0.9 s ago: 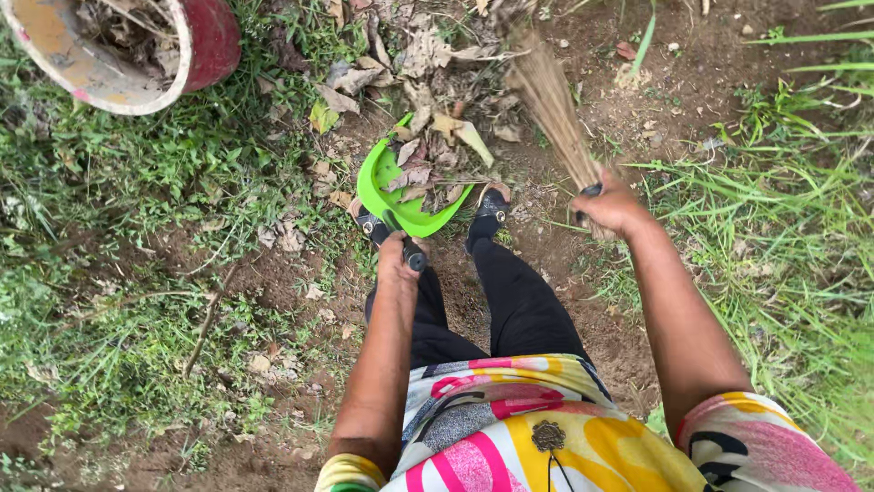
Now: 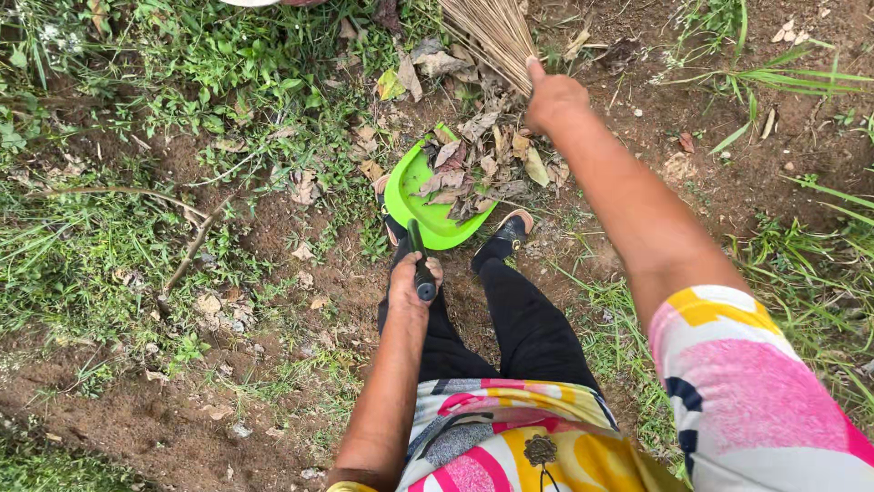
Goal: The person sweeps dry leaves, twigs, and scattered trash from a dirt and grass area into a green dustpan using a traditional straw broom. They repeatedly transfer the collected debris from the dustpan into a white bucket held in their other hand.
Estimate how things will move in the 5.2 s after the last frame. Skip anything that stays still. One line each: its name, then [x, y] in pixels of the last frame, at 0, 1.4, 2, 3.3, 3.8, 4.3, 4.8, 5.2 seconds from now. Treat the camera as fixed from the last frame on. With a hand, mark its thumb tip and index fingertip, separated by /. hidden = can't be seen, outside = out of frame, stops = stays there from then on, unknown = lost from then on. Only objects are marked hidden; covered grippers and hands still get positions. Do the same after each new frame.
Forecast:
green dustpan with black handle: [432, 202] [418, 196] [397, 215] outside outside outside outside outside
straw broom: [497, 38] [606, 177] [477, 216] outside outside [191, 14] outside outside
pile of dry leaves: [471, 161] [471, 161] [422, 174] outside outside outside outside outside
left hand: [420, 252]/[425, 256] [445, 235]/[445, 238] [419, 269]/[421, 280] [200, 127]/[177, 122] [200, 156]/[151, 124] [229, 141]/[194, 119] [86, 237]/[47, 195] [86, 301]/[50, 256]
right hand: [545, 113]/[539, 60] [582, 235]/[606, 221] [492, 291]/[520, 254] [339, 113]/[356, 15] [266, 43]/[297, 55] [263, 48]/[277, 69] outside/[275, 27] outside

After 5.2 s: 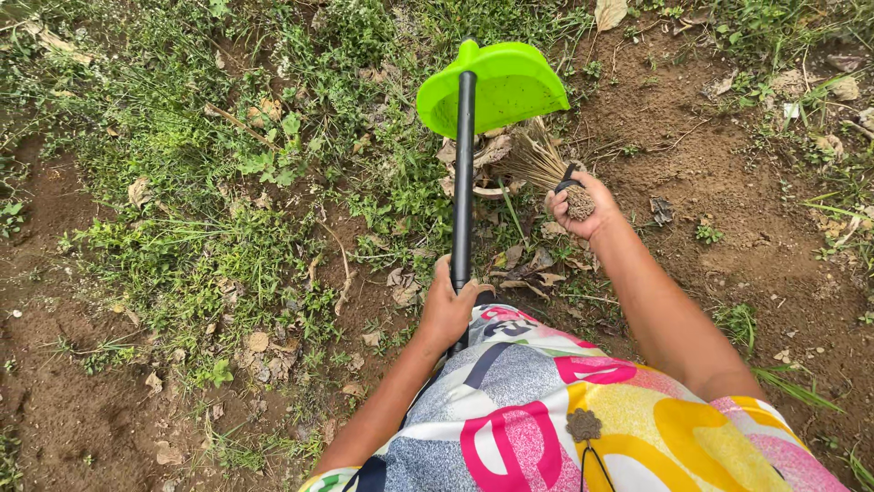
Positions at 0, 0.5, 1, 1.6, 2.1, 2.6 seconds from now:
green dustpan with black handle: [481, 93] [443, 102] [432, 87] [442, 95] [443, 111] [386, 70]
straw broom: [549, 169] [548, 159] [546, 153] [526, 175] [558, 179] [514, 151]
left hand: [476, 280]/[463, 257] [439, 298]/[420, 269] [427, 308]/[403, 273] [453, 278]/[432, 253] [454, 262]/[435, 247] [428, 244]/[408, 233]
right hand: [572, 173]/[553, 190] [576, 162]/[556, 176] [574, 157]/[555, 167] [549, 193]/[536, 206] [585, 217]/[580, 223] [532, 224]/[551, 197]

